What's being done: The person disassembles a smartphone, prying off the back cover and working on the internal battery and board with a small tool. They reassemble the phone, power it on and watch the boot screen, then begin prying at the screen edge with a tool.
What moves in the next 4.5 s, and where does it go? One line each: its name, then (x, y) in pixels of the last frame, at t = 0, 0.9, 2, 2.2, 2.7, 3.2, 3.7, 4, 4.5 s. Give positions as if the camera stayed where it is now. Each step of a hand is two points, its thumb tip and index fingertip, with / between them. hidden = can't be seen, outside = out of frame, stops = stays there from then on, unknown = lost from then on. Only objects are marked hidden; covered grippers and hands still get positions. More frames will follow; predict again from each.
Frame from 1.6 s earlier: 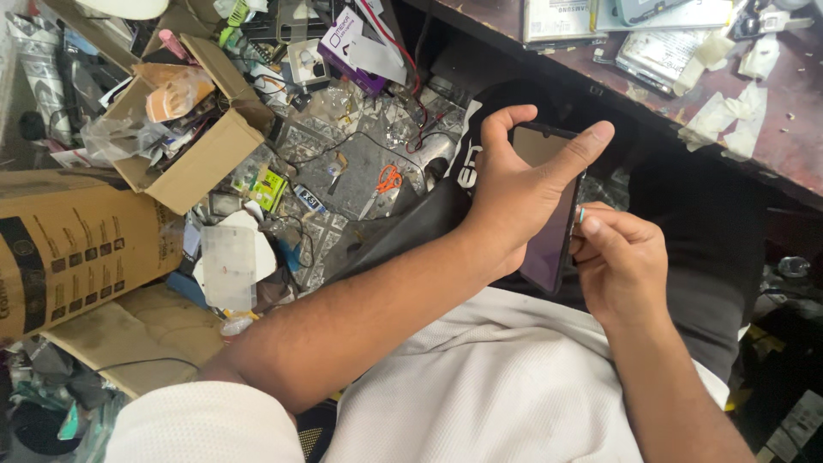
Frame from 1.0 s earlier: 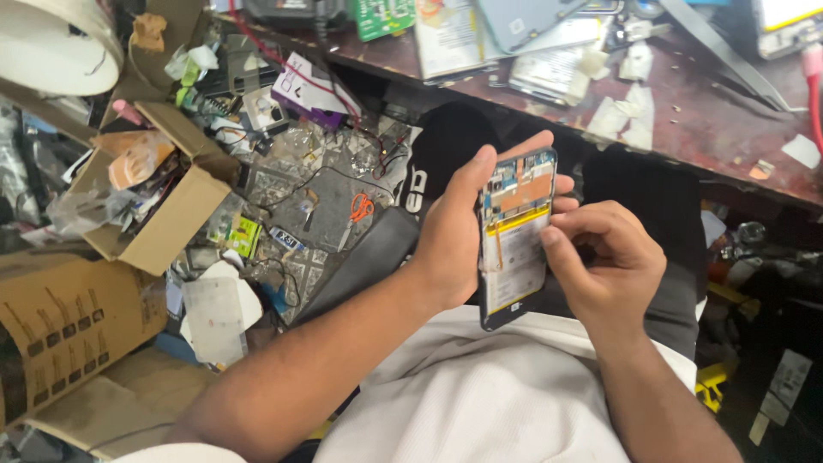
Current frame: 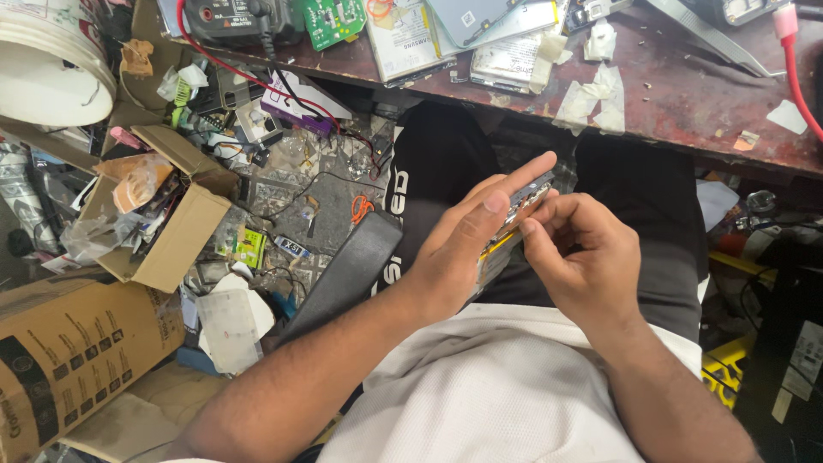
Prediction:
Realme smartphone with back cover off: (512, 234) (543, 211) (554, 258) (550, 248) (555, 230) (552, 232) (563, 243) (567, 258) (587, 273)
left hand: (493, 193)/(545, 162) (485, 185)/(511, 140) (534, 236)/(550, 192) (525, 238)/(513, 181) (536, 237)/(522, 222) (542, 234)/(522, 222) (558, 252)/(530, 229) (562, 274)/(559, 243) (586, 296)/(577, 260)
right hand: (526, 222)/(535, 221) (554, 234)/(540, 204) (574, 216)/(567, 198) (601, 218)/(580, 193) (579, 235)/(572, 210) (585, 228)/(576, 209) (607, 228)/(587, 219) (618, 237)/(594, 229) (638, 262)/(608, 239)

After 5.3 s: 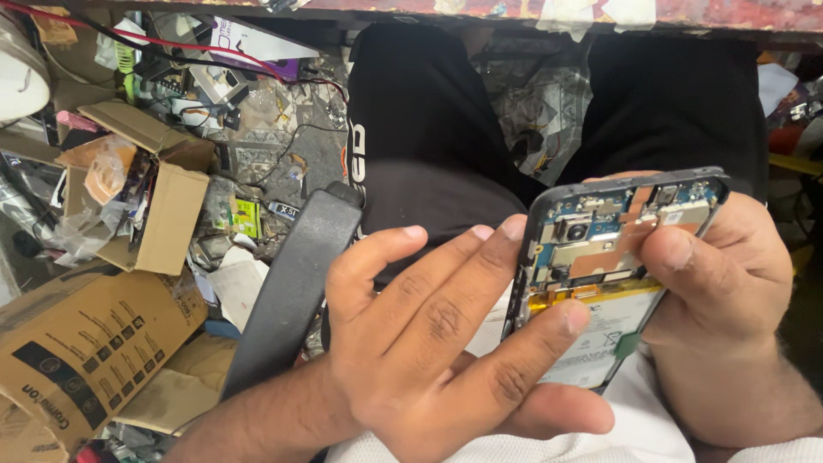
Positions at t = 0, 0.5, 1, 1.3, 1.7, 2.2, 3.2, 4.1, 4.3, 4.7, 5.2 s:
Realme smartphone with back cover off: (601, 277) (602, 275) (568, 271) (558, 262) (551, 256) (531, 241) (573, 225) (535, 235) (532, 239) (533, 225) (569, 174)
left hand: (603, 435)/(572, 297) (597, 399)/(567, 297) (528, 282)/(483, 182) (520, 266)/(499, 163) (518, 262)/(505, 166) (509, 238)/(481, 142) (517, 231)/(510, 140) (523, 217)/(510, 204) (523, 219)/(516, 206) (525, 210)/(506, 194) (527, 216)/(497, 116)
right hand: (680, 240)/(614, 212) (671, 245)/(607, 203) (632, 241)/(577, 194) (610, 246)/(574, 197) (590, 242)/(563, 195) (596, 241)/(556, 142) (628, 189)/(618, 104) (553, 215)/(558, 168) (576, 191)/(555, 167) (568, 167)/(551, 117) (608, 192)/(533, 117)

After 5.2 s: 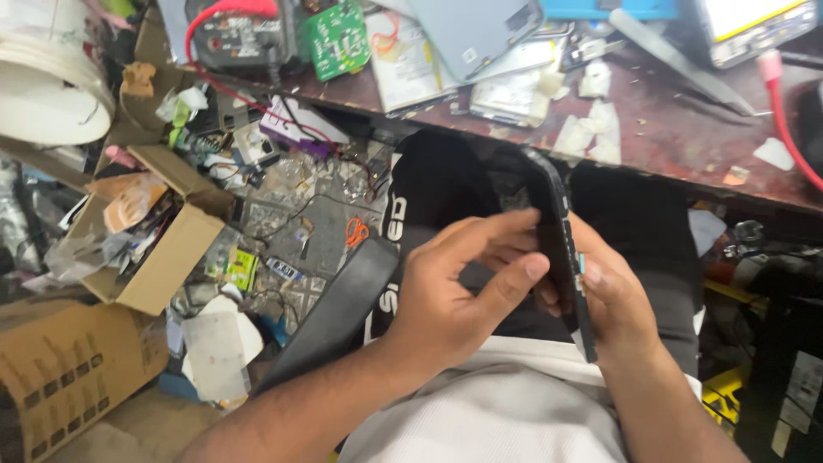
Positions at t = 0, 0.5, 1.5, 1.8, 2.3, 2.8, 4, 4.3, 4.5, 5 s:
Realme smartphone with back cover off: (562, 253) (530, 282) (501, 264) (501, 260) (501, 264) (495, 267) (495, 262) stops
left hand: (541, 266)/(522, 202) (537, 270)/(501, 172) (531, 238)/(469, 164) (532, 241)/(468, 163) (536, 246)/(475, 165) (535, 250)/(474, 174) (532, 236)/(468, 167) stops
right hand: (592, 264)/(535, 212) (589, 286)/(505, 228) (544, 272)/(542, 268) (545, 265)/(543, 261) (544, 272)/(542, 264) (538, 278)/(539, 276) (551, 259)/(540, 256) (545, 263)/(538, 257) stops

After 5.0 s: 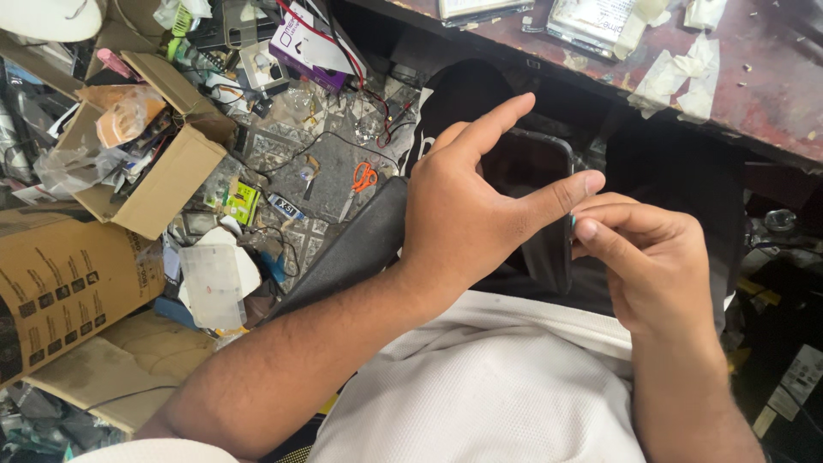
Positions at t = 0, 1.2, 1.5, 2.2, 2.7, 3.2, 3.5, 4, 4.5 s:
left hand: (591, 190)/(526, 99) (584, 193)/(530, 111) (583, 190)/(529, 110) (581, 189)/(526, 114) (579, 186)/(525, 113) (578, 185)/(525, 117) (578, 185)/(526, 117) (577, 185)/(526, 123) (577, 185)/(527, 127)
right hand: (585, 227)/(579, 220) (573, 223)/(565, 222) (572, 224)/(565, 221) (569, 221)/(562, 218) (567, 220)/(560, 219) stops

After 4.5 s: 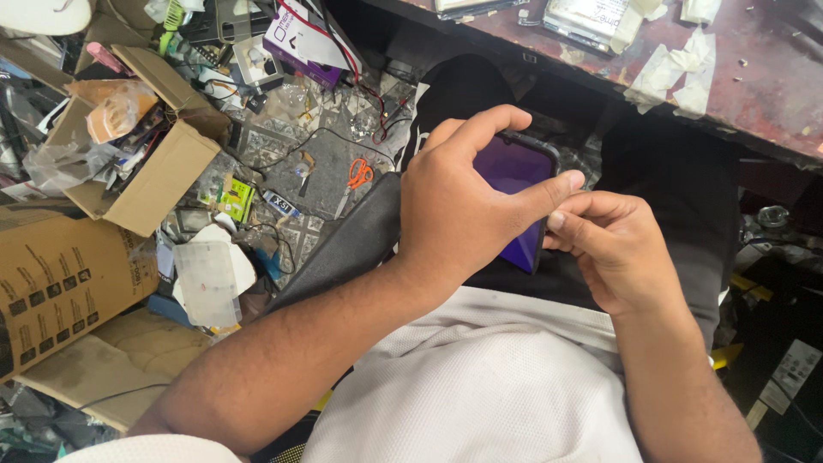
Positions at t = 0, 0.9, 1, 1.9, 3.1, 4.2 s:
Realme smartphone with back cover off: (517, 201) (522, 203) (521, 198) (562, 159) (600, 144) (615, 145)
left hand: (573, 180)/(523, 122) (578, 162)/(520, 114) (574, 156)/(515, 111) (500, 92)/(521, 64) (590, 237)/(577, 227) (542, 162)/(535, 133)
right hand: (560, 215)/(550, 214) (611, 201)/(568, 189) (581, 216)/(553, 173) (609, 255)/(548, 157) (591, 234)/(597, 145) (591, 228)/(611, 132)

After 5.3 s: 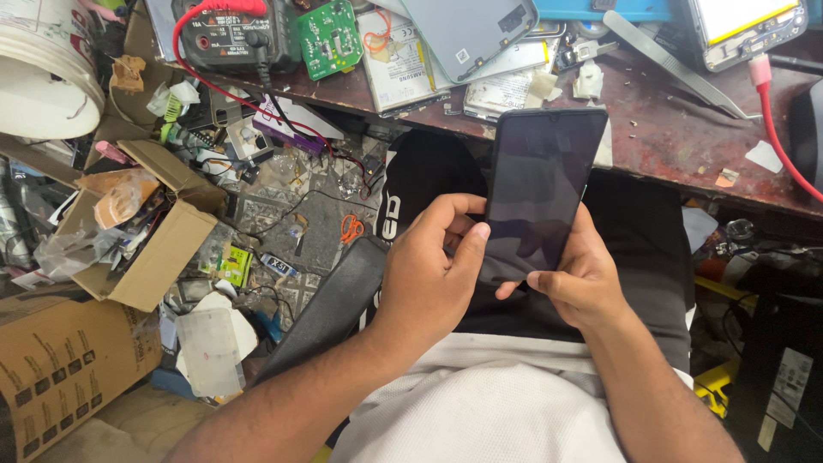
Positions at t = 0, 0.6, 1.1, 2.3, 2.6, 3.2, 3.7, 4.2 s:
Realme smartphone with back cover off: (540, 199) (518, 257) (528, 309) (499, 260) stops
left hand: (484, 226)/(482, 206) (517, 274)/(481, 190) (518, 323)/(523, 308) (492, 244)/(480, 238) (493, 245)/(482, 242) (492, 245)/(477, 239) (497, 242)/(482, 234) (496, 243)/(484, 236)
right hand: (530, 278)/(539, 185) (536, 257)/(543, 238) (531, 290)/(553, 269) (513, 274)/(505, 258) stops

